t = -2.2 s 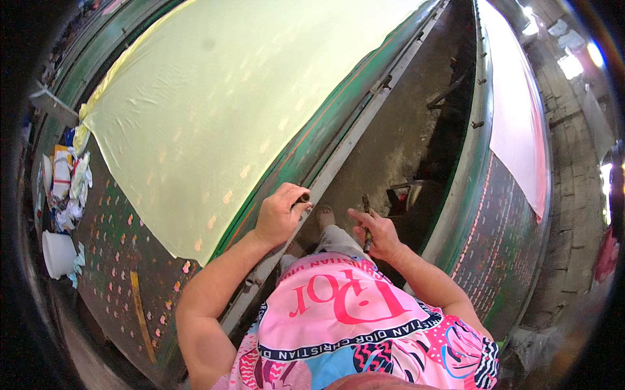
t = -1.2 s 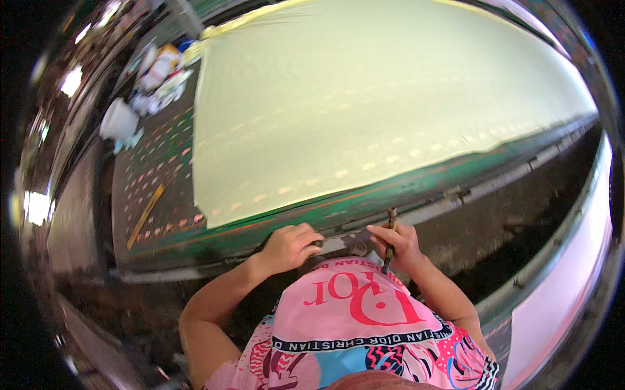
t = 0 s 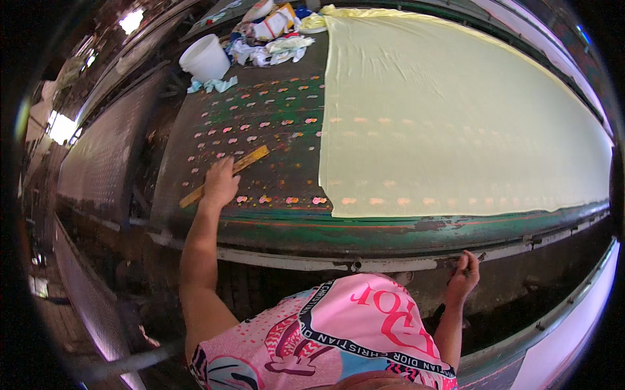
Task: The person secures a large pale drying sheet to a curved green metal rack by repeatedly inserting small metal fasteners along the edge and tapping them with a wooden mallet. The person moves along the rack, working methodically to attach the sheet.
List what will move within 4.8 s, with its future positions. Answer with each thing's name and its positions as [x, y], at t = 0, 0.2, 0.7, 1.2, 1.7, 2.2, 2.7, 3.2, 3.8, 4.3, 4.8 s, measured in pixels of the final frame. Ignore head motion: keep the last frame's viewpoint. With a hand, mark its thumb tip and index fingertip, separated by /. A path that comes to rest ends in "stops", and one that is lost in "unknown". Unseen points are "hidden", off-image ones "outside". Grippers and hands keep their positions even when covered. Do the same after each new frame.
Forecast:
yellow wooden stick: [225, 175] [221, 181] [257, 165] [449, 232] [447, 253] [434, 255] [435, 254] [434, 257] [441, 256] stops
metal T-handle socket wrench: [457, 273] [460, 265] [485, 268] [504, 275] [503, 262] [492, 260] [486, 252] [492, 256] [460, 281] [466, 273] [468, 276]
small metal rail clamp: [457, 261] [455, 259] [480, 256] [509, 259] [512, 251] [497, 253] [490, 251] [493, 252] [487, 259] stops
left hand: [236, 177]/[231, 159] [226, 183]/[224, 171] [262, 161]/[265, 138] [444, 238]/[450, 215] [439, 261]/[449, 241] [428, 263]/[438, 243] [429, 263]/[438, 243] [466, 252]/[488, 226] [470, 245]/[479, 241] stops
right hand: [463, 256]/[462, 254] [461, 250]/[461, 248] [485, 257]/[490, 250] [501, 261]/[508, 255] [492, 255]/[502, 245] [478, 260]/[487, 248] [475, 256]/[481, 243] [482, 255]/[496, 237] [460, 281]/[473, 261] [469, 264]/[461, 262] [466, 271]/[475, 263]

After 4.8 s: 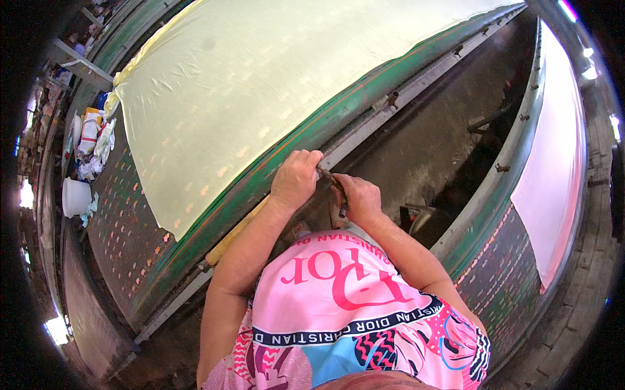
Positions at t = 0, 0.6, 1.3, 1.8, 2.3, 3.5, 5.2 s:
yellow wooden stick: [260, 210] [263, 209] [262, 208] [263, 207] [262, 202] [280, 142] [356, 120]
metal T-handle socket wrench: [340, 193] [343, 191] [349, 195] [336, 198] [350, 179] [411, 136] [407, 124]
small metal rail clamp: [392, 98] [392, 98] [392, 98] [392, 98] [392, 98] [392, 98] [402, 119]
left hand: [313, 168]/[318, 156] [314, 171]/[319, 159] [312, 176]/[313, 157] [301, 193]/[295, 181] [298, 193]/[293, 180] [316, 126]/[310, 109] [392, 111]/[391, 106]
right hand: [335, 190]/[336, 177] [331, 186]/[332, 189] [340, 193]/[339, 198] [322, 197]/[319, 178] [339, 175]/[333, 170] [404, 134]/[398, 130] [401, 122]/[402, 115]

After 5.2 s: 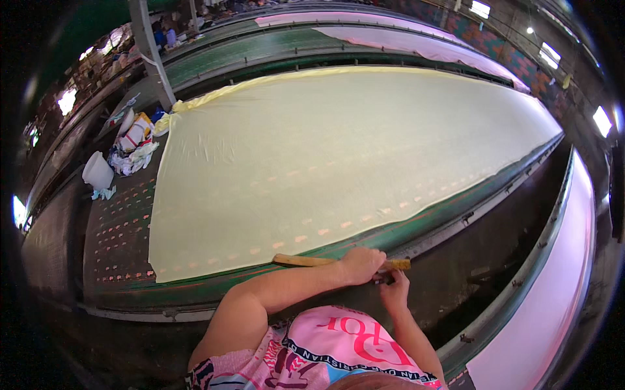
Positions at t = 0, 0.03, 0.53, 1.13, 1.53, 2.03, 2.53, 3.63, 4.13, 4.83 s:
yellow wooden stick: [340, 263] [339, 261] [337, 255] [315, 253] [349, 264] [340, 271] [338, 271] [340, 265] stops
metal T-handle socket wrench: [387, 279] [386, 276] [388, 263] [397, 254] [440, 241] [417, 245] [413, 248] [406, 267] [407, 268] [409, 272]
small metal rail clamp: [379, 277] [378, 274] [381, 262] [385, 254] [432, 244] [413, 245] [408, 249] [403, 252] [404, 253] [404, 259]
left hand: [375, 266]/[377, 260] [374, 266]/[376, 261] [380, 256]/[376, 249] [362, 245]/[359, 226] [387, 259]/[387, 242] [374, 266]/[375, 248] [374, 266]/[374, 249] [396, 250]/[400, 242] stops
right hand: [382, 276]/[385, 270] [382, 276]/[385, 270] [381, 264]/[383, 257] [379, 259]/[384, 251] [424, 243]/[428, 231] [406, 249]/[407, 236] [403, 254]/[402, 240] [405, 273]/[408, 256] [407, 271]/[407, 256] [406, 270]/[406, 265]

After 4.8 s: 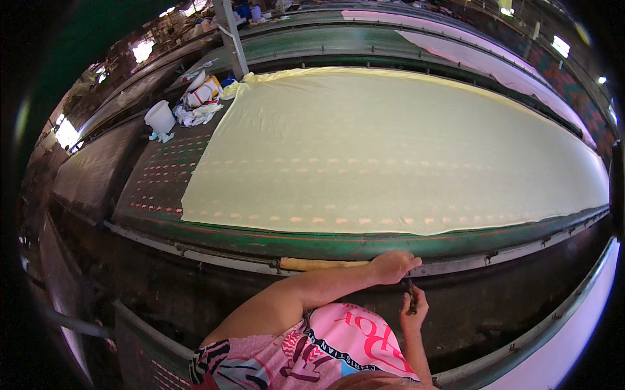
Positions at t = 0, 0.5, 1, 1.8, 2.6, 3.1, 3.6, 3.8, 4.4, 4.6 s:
yellow wooden stick: [342, 264] [343, 264] [342, 268] [341, 268] [343, 269] [347, 268] [350, 241] [369, 238] [464, 247] [462, 252]
metal T-handle socket wrench: [410, 295] [412, 293] [407, 292] [443, 292] [409, 292] [415, 291] [438, 298] [469, 291] [478, 285] [476, 284]
small metal rail clamp: [406, 279] [408, 276] [409, 276] [411, 264] stops
left hand: [408, 270]/[412, 265] [407, 269]/[413, 264] [404, 272]/[410, 267] [381, 272]/[381, 264] [369, 277]/[373, 266] [370, 276]/[374, 267] [376, 246]/[378, 235] [393, 244]/[395, 233] [478, 257]/[481, 246] [476, 260]/[478, 251]
right hand: [407, 292]/[410, 288] [407, 287]/[412, 284] [412, 287]/[402, 293] [436, 288]/[442, 279] [401, 287]/[399, 281] [408, 288]/[407, 283] [433, 292]/[433, 285] [464, 286]/[462, 280] [478, 279]/[477, 273] [476, 279]/[475, 273]

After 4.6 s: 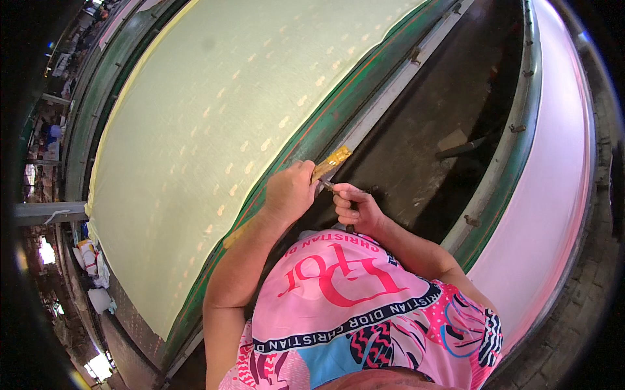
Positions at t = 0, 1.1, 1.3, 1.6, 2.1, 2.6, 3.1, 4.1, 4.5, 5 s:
yellow wooden stick: [287, 197] [295, 182] [293, 183] [289, 188] [293, 203] [285, 212] stops
metal T-handle socket wrench: [347, 200] [342, 180] [344, 185] [372, 144] [369, 135] [349, 146] [348, 141] [354, 173] stops
small metal rail clamp: [320, 182] hidden hidden [351, 141] [352, 136] [334, 153] [333, 152] [336, 161] stops
left hand: [316, 183]/[308, 172] [328, 170]/[324, 156] [329, 171]/[321, 155] [328, 161]/[314, 146] [326, 181]/[310, 166] [314, 194]/[296, 179] [329, 167]/[313, 133] [330, 162]/[332, 150] stops
right hand: [342, 194]/[335, 190] [334, 171]/[334, 150] [328, 174]/[323, 154] [351, 152]/[350, 132] [354, 141]/[349, 129] [338, 156]/[332, 144] [339, 151]/[329, 133] [355, 175]/[350, 160] [359, 165]/[352, 181] [354, 173]/[355, 165]

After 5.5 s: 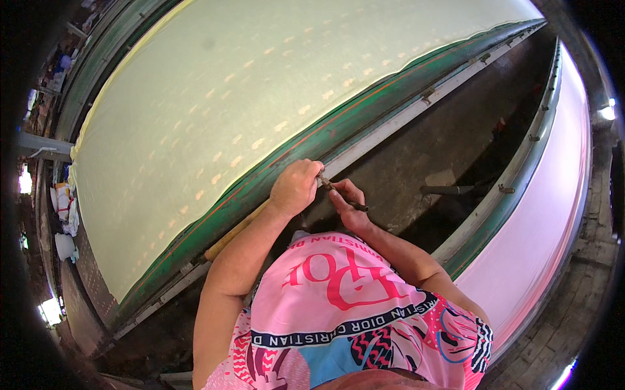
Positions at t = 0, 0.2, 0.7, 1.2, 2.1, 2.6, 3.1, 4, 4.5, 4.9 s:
yellow wooden stick: [261, 213] [259, 211] [260, 211] [261, 214] [258, 217] [247, 185] [352, 111] [395, 105] [412, 98] [369, 121]
metal T-handle socket wrench: [344, 197] [341, 193] [345, 198] [340, 192] [348, 158] [405, 148] [435, 126] [440, 131] [437, 109] [447, 109]
small metal rail clamp: [427, 96] [427, 96] [427, 96] [427, 96] [427, 96] [427, 96] [427, 96] hidden hidden [441, 97]
left hand: [315, 179]/[319, 167] [314, 177]/[319, 165] [304, 185]/[296, 176] [300, 192]/[293, 185] [290, 200]/[284, 189] [276, 167]/[270, 152] [379, 105]/[376, 89] [416, 107]/[414, 99] [442, 100]/[434, 86] [409, 107]/[395, 91]
right hand: [332, 189]/[332, 190] [336, 183]/[337, 192] [338, 202]/[332, 196] [327, 196]/[320, 194] [340, 173]/[339, 169] [394, 147]/[391, 142] [428, 129]/[420, 124] [437, 139]/[430, 128] [427, 110]/[427, 98] [431, 105]/[434, 92]

